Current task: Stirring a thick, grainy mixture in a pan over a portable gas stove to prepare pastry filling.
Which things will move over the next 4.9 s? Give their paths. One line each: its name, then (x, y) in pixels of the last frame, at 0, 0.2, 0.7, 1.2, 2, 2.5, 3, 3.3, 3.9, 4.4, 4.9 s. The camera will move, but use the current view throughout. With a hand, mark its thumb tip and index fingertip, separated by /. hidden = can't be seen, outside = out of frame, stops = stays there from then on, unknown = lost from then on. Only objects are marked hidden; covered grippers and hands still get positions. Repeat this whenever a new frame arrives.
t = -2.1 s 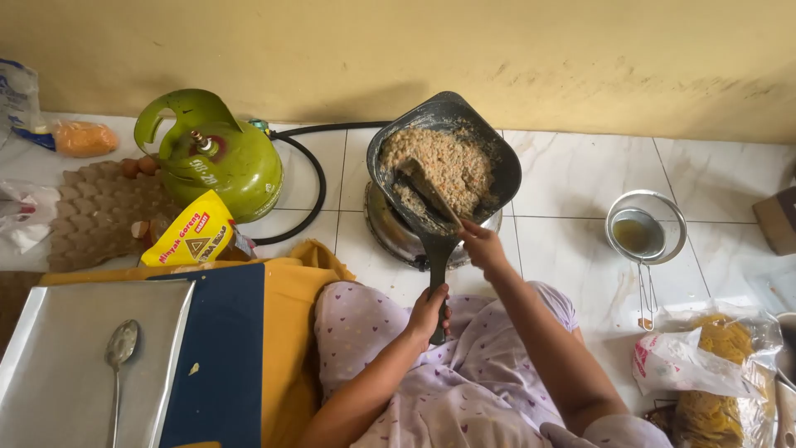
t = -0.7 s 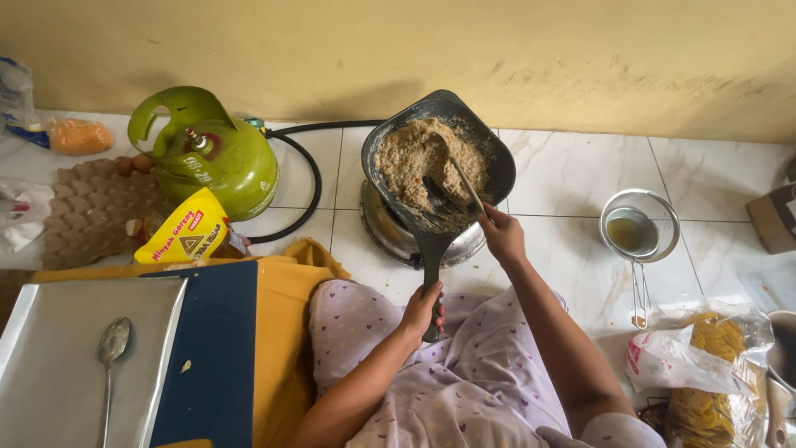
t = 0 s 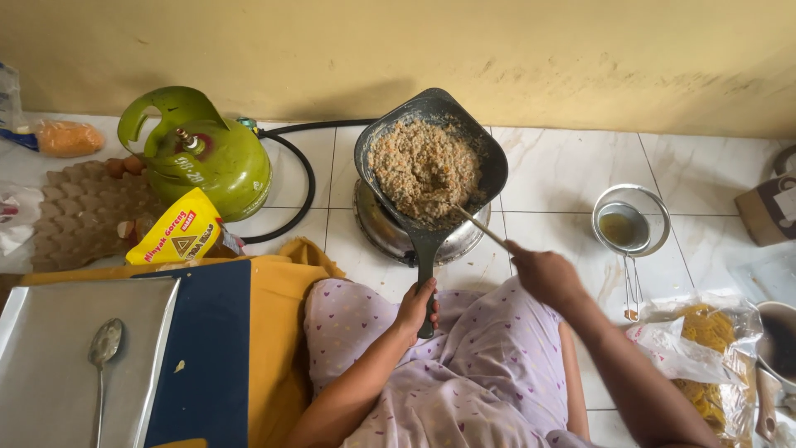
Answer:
wooden spatula: (476, 224) (498, 218) (476, 204) (439, 206) (485, 227) (457, 194) (464, 221) (464, 206) (465, 200) (491, 154) (464, 179)
right hand: (519, 260)/(507, 242) (551, 253)/(540, 239) (504, 244)/(498, 227) (453, 241)/(451, 224) (524, 263)/(517, 249) (472, 226)/(471, 210) (487, 262)/(485, 247) (498, 257)/(494, 246) (506, 212)/(510, 220) (538, 196)/(532, 176) (471, 203)/(474, 205)

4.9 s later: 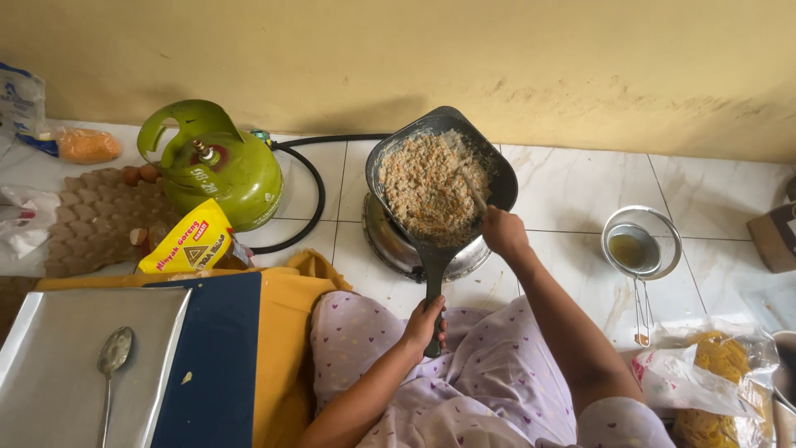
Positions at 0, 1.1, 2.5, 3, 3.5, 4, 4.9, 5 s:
wooden spatula: (475, 194) (496, 253) (491, 209) (481, 228) (447, 216) (492, 242) (481, 221) (480, 216)
right hand: (481, 218)/(484, 220) (549, 296)/(534, 279) (540, 244)/(527, 226) (511, 267)/(504, 249) (458, 248)/(457, 234) (532, 278)/(526, 261) (501, 271)/(500, 259) (497, 272)/(496, 257)

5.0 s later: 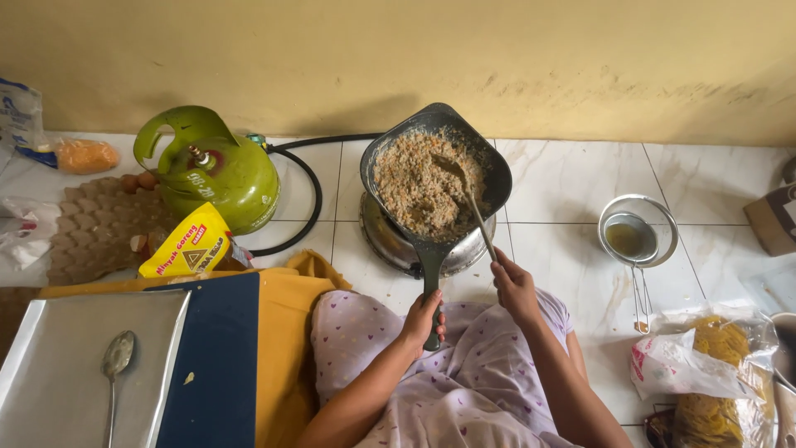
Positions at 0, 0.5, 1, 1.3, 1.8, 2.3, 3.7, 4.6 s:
wooden spatula: (475, 210) (467, 212) (470, 213) (465, 223) (472, 219) (476, 206) (481, 252) (428, 192)
right hand: (494, 265)/(493, 250) (491, 270)/(488, 256) (493, 269)/(488, 253) (489, 271)/(484, 255) (492, 272)/(488, 258) (494, 257)/(491, 245) (515, 295)/(511, 273) (437, 222)/(439, 220)

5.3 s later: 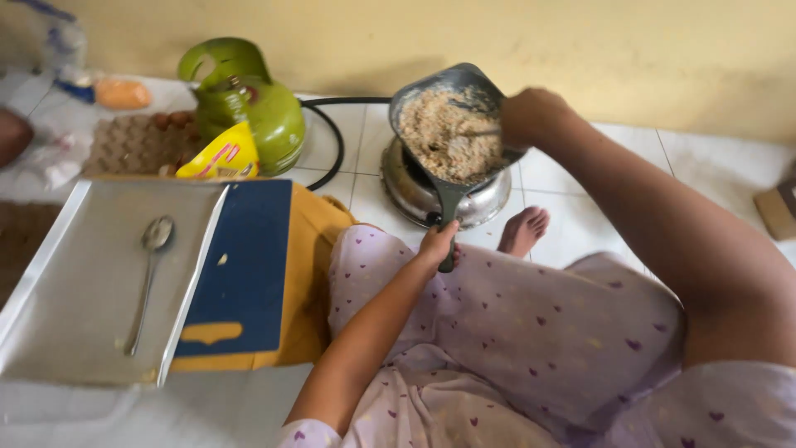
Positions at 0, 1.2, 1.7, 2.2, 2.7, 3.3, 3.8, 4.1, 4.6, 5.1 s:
wooden spatula: (483, 133) (477, 154) (517, 172) (454, 152) (507, 131) (466, 122) (488, 157) (526, 166) (464, 145) (486, 166)
right hand: (501, 132)/(515, 130) (502, 182)/(492, 171) (557, 190)/(544, 182) (474, 179)/(472, 169) (535, 159)/(530, 150) (489, 147)/(488, 141) (540, 177)/(522, 167) (572, 192)/(556, 174) (489, 171)/(481, 156) (526, 197)/(515, 185)

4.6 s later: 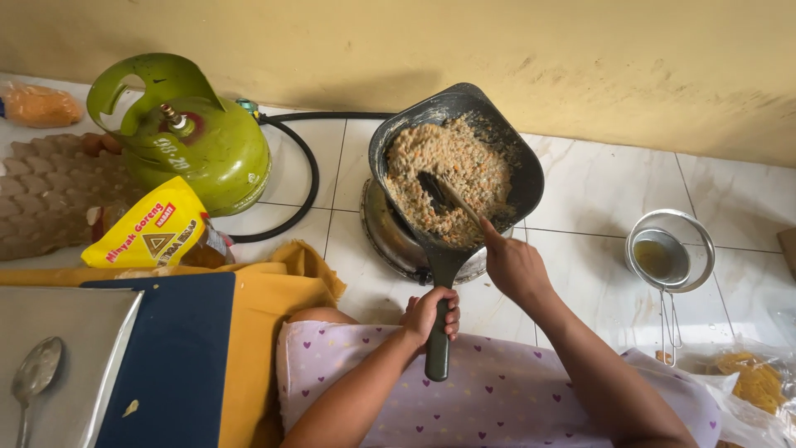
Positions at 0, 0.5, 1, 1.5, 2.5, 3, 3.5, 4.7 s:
wooden spatula: (461, 205) (488, 238) (541, 204) (482, 197) (540, 249) (522, 254) (469, 247) (487, 238)
right hand: (491, 244)/(482, 220) (536, 286)/(522, 265) (568, 257)/(569, 243) (491, 227)/(486, 215) (613, 304)/(586, 271) (567, 302)/(567, 276) (488, 330)/(469, 340) (495, 310)/(484, 321)

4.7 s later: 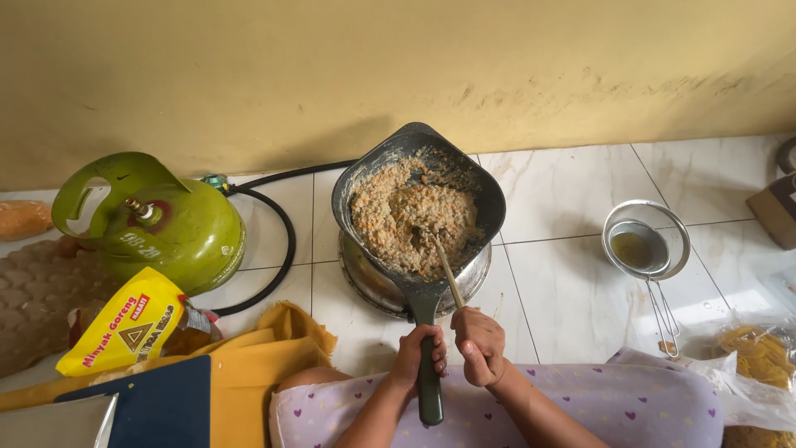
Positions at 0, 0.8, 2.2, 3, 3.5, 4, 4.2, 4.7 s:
wooden spatula: (446, 269) (446, 256) (515, 272) (473, 265) (442, 247) (443, 252) (477, 256) (465, 279)
right hand: (466, 340)/(461, 353) (467, 324)/(470, 338) (683, 298)/(662, 330) (524, 299)/(519, 285) (479, 289)/(474, 271) (483, 283)/(470, 267) (539, 289)/(527, 272) (518, 312)/(509, 294)

